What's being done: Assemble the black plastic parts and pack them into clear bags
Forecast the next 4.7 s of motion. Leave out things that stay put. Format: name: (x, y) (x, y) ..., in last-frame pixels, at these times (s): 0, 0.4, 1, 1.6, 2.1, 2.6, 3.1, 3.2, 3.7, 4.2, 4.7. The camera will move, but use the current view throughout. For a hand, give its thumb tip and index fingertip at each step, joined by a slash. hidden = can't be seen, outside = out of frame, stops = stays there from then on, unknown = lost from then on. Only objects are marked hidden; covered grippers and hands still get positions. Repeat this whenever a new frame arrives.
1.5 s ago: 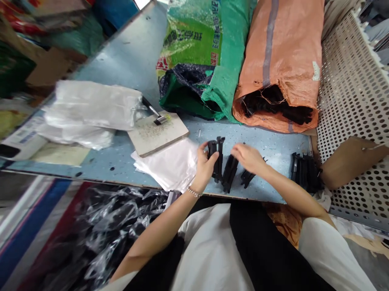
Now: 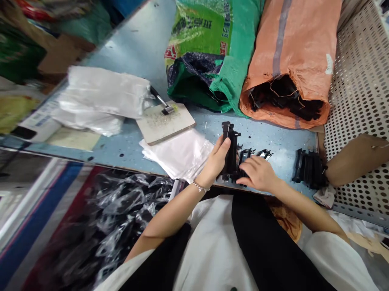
black plastic part: (229, 151) (218, 154) (231, 163) stops
black plastic part: hidden hidden hidden hidden hidden hidden (262, 100) (264, 102) (237, 144) (218, 163) (206, 166)
left hand: (230, 139)/(232, 136) (220, 147)/(216, 136) (226, 154)/(225, 142) (240, 151)/(241, 144) (234, 153)/(234, 147) (248, 135)/(253, 127) (249, 110)/(252, 111) (252, 110)/(255, 110) (240, 123)/(248, 126) (223, 148)/(225, 139) (206, 153)/(209, 148)
right hand: (236, 176)/(242, 172) (235, 154)/(236, 162) (270, 111)/(266, 107) (271, 111)/(271, 97) (271, 102)/(271, 94) (270, 110)/(269, 106) (273, 110)/(271, 105) (272, 110)/(272, 102) (256, 132)/(253, 131) (233, 152)/(235, 160) (216, 181)/(216, 184)

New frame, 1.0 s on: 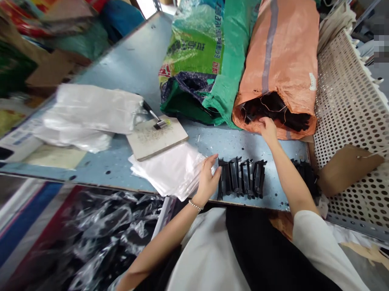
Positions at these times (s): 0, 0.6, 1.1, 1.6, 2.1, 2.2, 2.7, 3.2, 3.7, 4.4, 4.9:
black plastic part: hidden hidden hidden hidden (254, 114) (256, 116) (229, 159) (210, 180) (198, 184) (209, 174) (191, 188)
left hand: (219, 168)/(218, 156) (233, 166)/(234, 158) (226, 168)/(227, 162) (240, 149)/(246, 141) (241, 124)/(245, 123) (244, 123)/(247, 123) (231, 140)/(239, 140) (215, 165)/(217, 156) (198, 171)/(201, 165) (177, 169)/(175, 174) (162, 173)/(174, 169)
right hand: (262, 124)/(257, 120) (262, 124)/(262, 112) (262, 116)/(262, 108) (261, 123)/(260, 119) (264, 122)/(262, 118) (264, 122)/(263, 116) (248, 147)/(244, 146) (224, 170)/(227, 176) (208, 199)/(208, 201) (211, 192)/(211, 191) (199, 194)/(189, 205)

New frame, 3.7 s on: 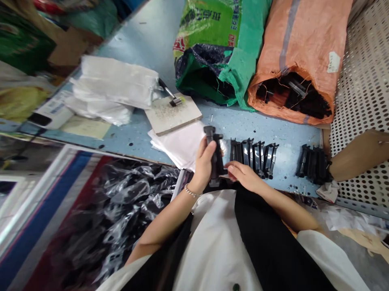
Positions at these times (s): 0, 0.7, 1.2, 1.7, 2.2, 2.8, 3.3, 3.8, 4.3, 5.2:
black plastic part: (236, 151) (236, 151) (236, 151) (236, 151) (236, 151) (232, 156) (217, 152) (221, 153) (224, 153) (216, 154)
black plastic part: (213, 156) (224, 148) (205, 161) (210, 152) (137, 216) hidden hidden hidden hidden hidden
clear plastic bag: hidden (193, 148) (191, 152) (205, 149) (135, 212) hidden hidden hidden hidden hidden
left hand: (215, 142)/(217, 138) (193, 144)/(191, 149) (180, 145)/(190, 143) (191, 172)/(198, 161) (140, 218)/(146, 209) (197, 152)/(198, 151) (188, 145)/(185, 143) (195, 137)/(194, 143) (193, 136)/(192, 144) (192, 160)/(190, 141)
right hand: (224, 170)/(222, 174) (227, 164)/(225, 164) (213, 167)/(204, 176) (219, 159)/(210, 170) (221, 173)/(224, 159) (232, 172)/(233, 154) (228, 160)/(221, 159) (228, 160)/(222, 161) (233, 157)/(221, 160) (226, 153)/(208, 159)

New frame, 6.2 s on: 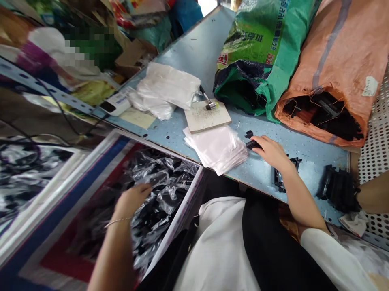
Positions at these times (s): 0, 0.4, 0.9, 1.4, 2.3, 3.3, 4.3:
black plastic part: (280, 179) (280, 179) (280, 179) (280, 179) (280, 179) (260, 157) (240, 150)
black plastic part: (252, 142) (265, 140) (247, 145) (245, 154) (237, 156) hidden hidden
clear plastic bag: (218, 148) (218, 148) (221, 146) (220, 148) (227, 148) hidden hidden
left hand: (157, 184)/(155, 188) (226, 148)/(227, 151) (222, 145)/(215, 143) (221, 147)/(218, 144) (215, 153)/(226, 139) unknown
right hand: (254, 148)/(248, 140) (265, 148)/(266, 144) (259, 157)/(248, 155) (255, 161)/(243, 164) (245, 158)/(231, 161) (262, 169)/(254, 168) (254, 160)/(243, 165)

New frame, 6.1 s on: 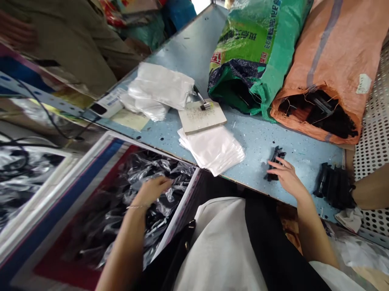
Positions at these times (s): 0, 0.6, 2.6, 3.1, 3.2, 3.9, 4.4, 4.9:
black plastic part: (275, 163) (263, 162) hidden hidden hidden hidden hidden hidden
left hand: (185, 174)/(183, 179) (216, 149)/(214, 150) (249, 161)/(258, 153) unknown
right hand: (278, 172)/(266, 171) (265, 176)/(262, 175) (292, 151)/(288, 148) (338, 101)/(342, 99) unknown

